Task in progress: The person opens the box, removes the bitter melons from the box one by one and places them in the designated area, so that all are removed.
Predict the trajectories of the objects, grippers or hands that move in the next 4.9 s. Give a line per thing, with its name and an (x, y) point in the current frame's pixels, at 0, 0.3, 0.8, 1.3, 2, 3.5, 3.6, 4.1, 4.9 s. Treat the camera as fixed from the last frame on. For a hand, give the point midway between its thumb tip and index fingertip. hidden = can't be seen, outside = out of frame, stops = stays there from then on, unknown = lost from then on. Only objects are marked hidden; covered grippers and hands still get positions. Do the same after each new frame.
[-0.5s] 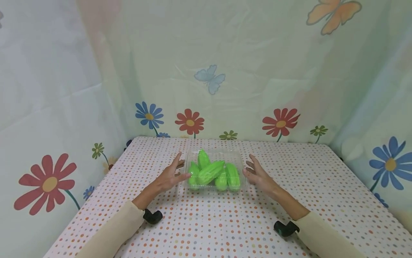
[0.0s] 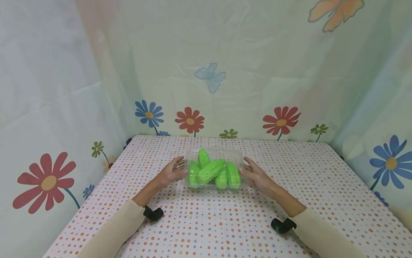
left hand: (194, 163) (194, 163) (195, 164) (196, 168) (196, 170) (193, 177) (193, 176) (193, 167) (191, 150)
right hand: (251, 161) (250, 162) (251, 164) (250, 170) (250, 173) (253, 181) (253, 181) (252, 173) (252, 153)

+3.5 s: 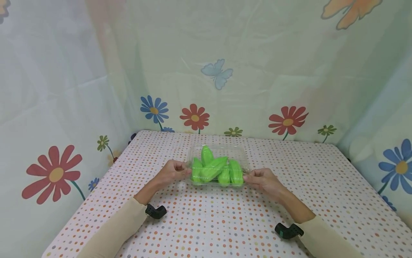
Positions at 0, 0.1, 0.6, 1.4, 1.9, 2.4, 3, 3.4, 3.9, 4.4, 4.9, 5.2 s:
clear plastic clamshell box: (218, 166) (217, 166) (218, 166) (218, 165) (218, 163) (218, 160) (219, 159) (218, 159) (215, 165) (213, 171) stops
left hand: (196, 175) (196, 173) (197, 164) (195, 147) (196, 146) (202, 151) (201, 152) (201, 153) (199, 156) stops
right hand: (256, 181) (257, 180) (256, 172) (257, 152) (259, 146) (258, 144) (254, 141) (254, 136) (252, 139) (248, 146) (247, 151) (248, 151)

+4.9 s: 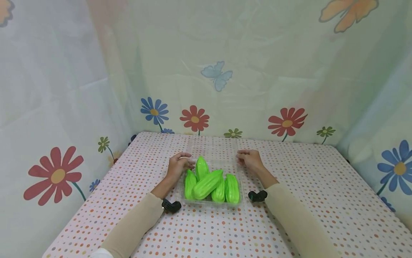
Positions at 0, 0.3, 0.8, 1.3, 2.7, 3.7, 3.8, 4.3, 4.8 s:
green bitter melon: (208, 185) (208, 185) (208, 185) (208, 185) (206, 185) (201, 182) (201, 182) stops
right hand: (247, 153) (248, 152) (250, 148) (239, 151) (218, 170) (212, 170) (211, 170) (206, 171) (206, 171)

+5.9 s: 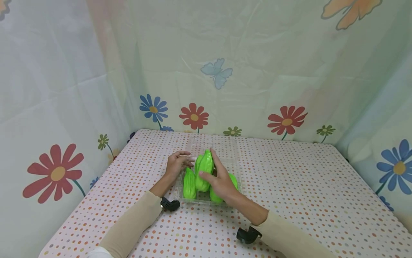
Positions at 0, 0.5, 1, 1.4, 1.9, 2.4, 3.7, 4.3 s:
green bitter melon: (205, 171) (216, 162) (223, 158) (231, 154) (238, 152) (245, 152) (250, 168) (249, 168)
right hand: (215, 159) (227, 152) (236, 148) (244, 144) (252, 141) (259, 140) (258, 155) (260, 158)

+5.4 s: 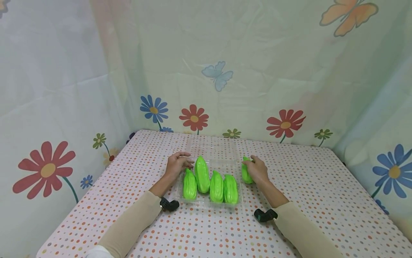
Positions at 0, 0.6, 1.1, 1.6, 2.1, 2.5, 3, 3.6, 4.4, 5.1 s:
right hand: (258, 158) (254, 152) (247, 151) (236, 153) (225, 157) (219, 161) (212, 166) (209, 169) (211, 167) (213, 160)

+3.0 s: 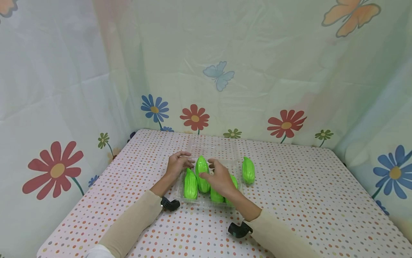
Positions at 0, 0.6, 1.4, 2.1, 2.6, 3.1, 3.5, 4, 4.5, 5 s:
green bitter melon: (203, 174) (201, 174) (202, 172) (203, 167) (207, 164) (209, 164) (212, 161) (218, 157) (232, 152) (242, 149)
right hand: (213, 166) (210, 169) (211, 166) (214, 159) (220, 156) (219, 157) (216, 156) (222, 151) (237, 145) (247, 145)

